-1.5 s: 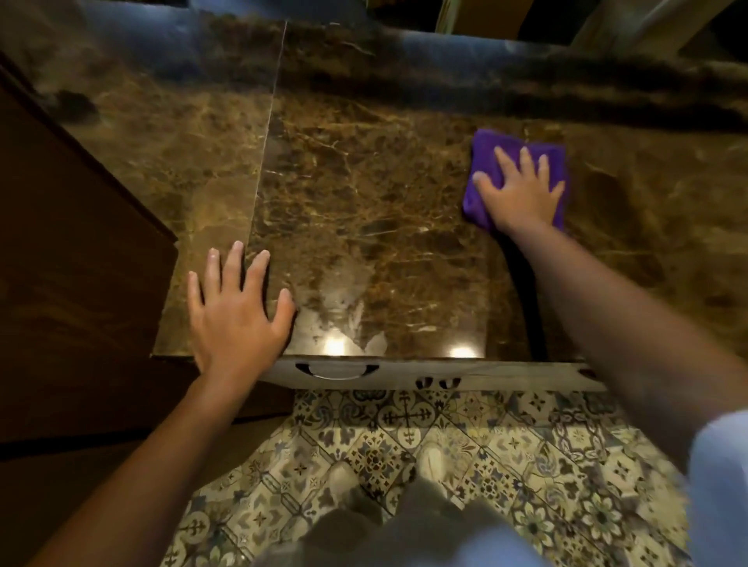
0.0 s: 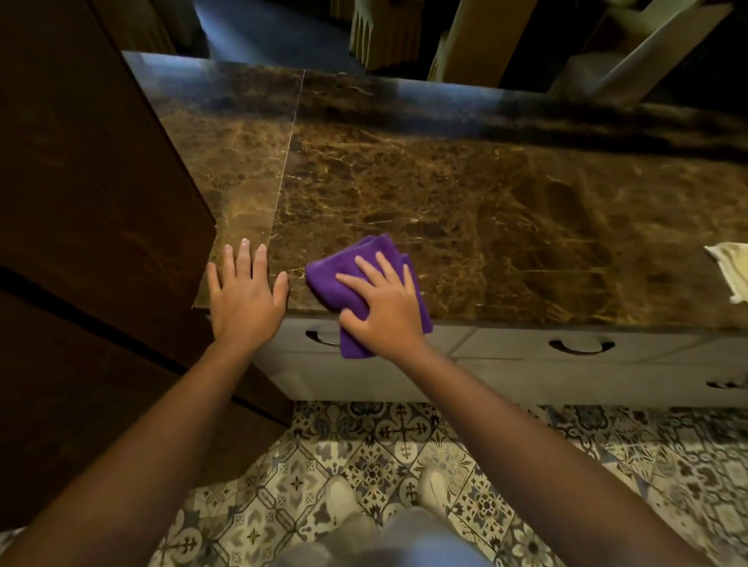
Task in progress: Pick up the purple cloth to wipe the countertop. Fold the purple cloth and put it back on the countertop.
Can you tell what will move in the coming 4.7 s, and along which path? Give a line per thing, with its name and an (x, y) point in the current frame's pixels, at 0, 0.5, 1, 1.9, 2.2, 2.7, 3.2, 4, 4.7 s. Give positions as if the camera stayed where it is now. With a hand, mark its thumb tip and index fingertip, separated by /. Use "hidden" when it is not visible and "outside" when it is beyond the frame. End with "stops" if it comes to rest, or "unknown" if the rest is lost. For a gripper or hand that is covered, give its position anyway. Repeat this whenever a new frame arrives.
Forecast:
purple cloth: (368, 295) (501, 320) (719, 382) outside outside outside outside outside outside
left hand: (282, 274)/(258, 249) (457, 316)/(466, 326) (725, 408)/(735, 388) outside outside outside outside outside outside
right hand: (341, 313)/(339, 277) (516, 301)/(515, 298) outside/(736, 379) outside outside outside outside outside outside

